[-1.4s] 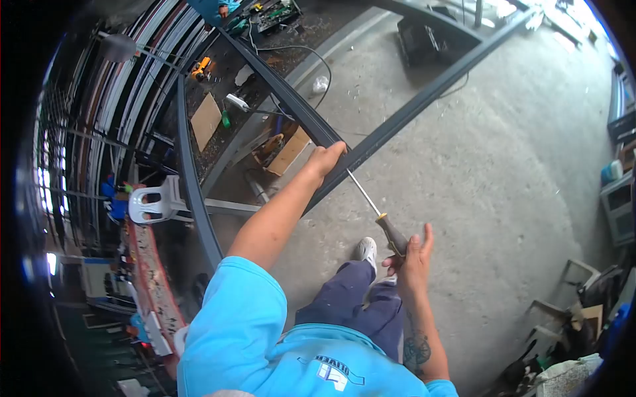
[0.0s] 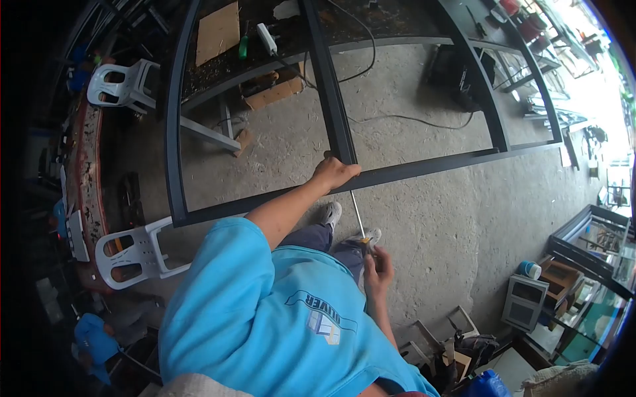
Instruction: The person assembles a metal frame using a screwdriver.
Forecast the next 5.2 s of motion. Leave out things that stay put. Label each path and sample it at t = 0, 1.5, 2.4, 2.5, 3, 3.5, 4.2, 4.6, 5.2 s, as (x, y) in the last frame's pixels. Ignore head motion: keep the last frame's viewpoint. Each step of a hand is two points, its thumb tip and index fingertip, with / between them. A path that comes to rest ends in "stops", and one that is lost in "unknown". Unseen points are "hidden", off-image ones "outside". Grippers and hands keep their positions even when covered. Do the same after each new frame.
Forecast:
screwdriver with gray and yellow handle: (365, 239) (362, 240) (365, 238) (364, 238) (359, 236) (359, 237) (364, 240) (352, 244) (370, 247)
left hand: (354, 171)/(345, 174) (356, 159)/(339, 172) (354, 161)/(334, 165) (354, 161)/(333, 166) (351, 162)/(334, 167) (351, 162)/(339, 170) (356, 164)/(348, 173) (357, 162)/(353, 168) (363, 168)/(361, 175)
right hand: (371, 256)/(375, 246) (361, 250)/(368, 245) (367, 249)/(375, 243) (368, 248)/(373, 244) (362, 250)/(364, 240) (367, 249)/(365, 242) (371, 254)/(378, 248) (361, 254)/(350, 246) (367, 262)/(369, 256)

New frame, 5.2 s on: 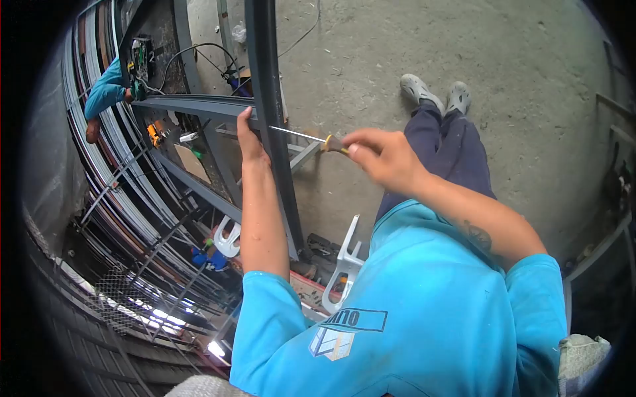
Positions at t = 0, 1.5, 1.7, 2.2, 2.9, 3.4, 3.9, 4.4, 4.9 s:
screwdriver with gray and yellow handle: (328, 142) (334, 141) (335, 133) (333, 141) (334, 140) (326, 143) (310, 142) (306, 142) (307, 147)
left hand: (247, 107)/(264, 103) (234, 116)/(255, 119) (241, 113)/(261, 119) (243, 109)/(266, 119) (216, 127)/(255, 117) (237, 114)/(254, 114) (245, 107)/(266, 103) (239, 108)/(264, 104) (241, 111)/(263, 111)
right hand: (354, 155)/(348, 146) (339, 141)/(342, 139) (340, 135)/(344, 144) (332, 136)/(338, 153) (336, 139)/(340, 153) (328, 144)/(332, 146) (317, 149)/(321, 145) (322, 158)/(324, 140) (316, 145)/(324, 149)

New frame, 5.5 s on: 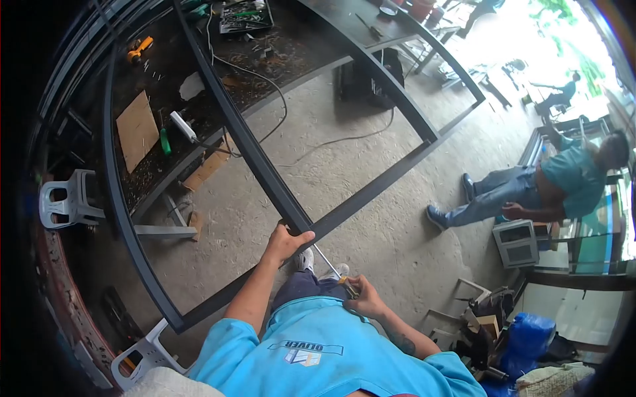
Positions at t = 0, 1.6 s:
screwdriver with gray and yellow handle: (340, 277) (567, 131)
left hand: (311, 235)/(299, 224) (587, 95)/(576, 78)
right hand: (344, 302)/(347, 280) (557, 133)/(554, 140)

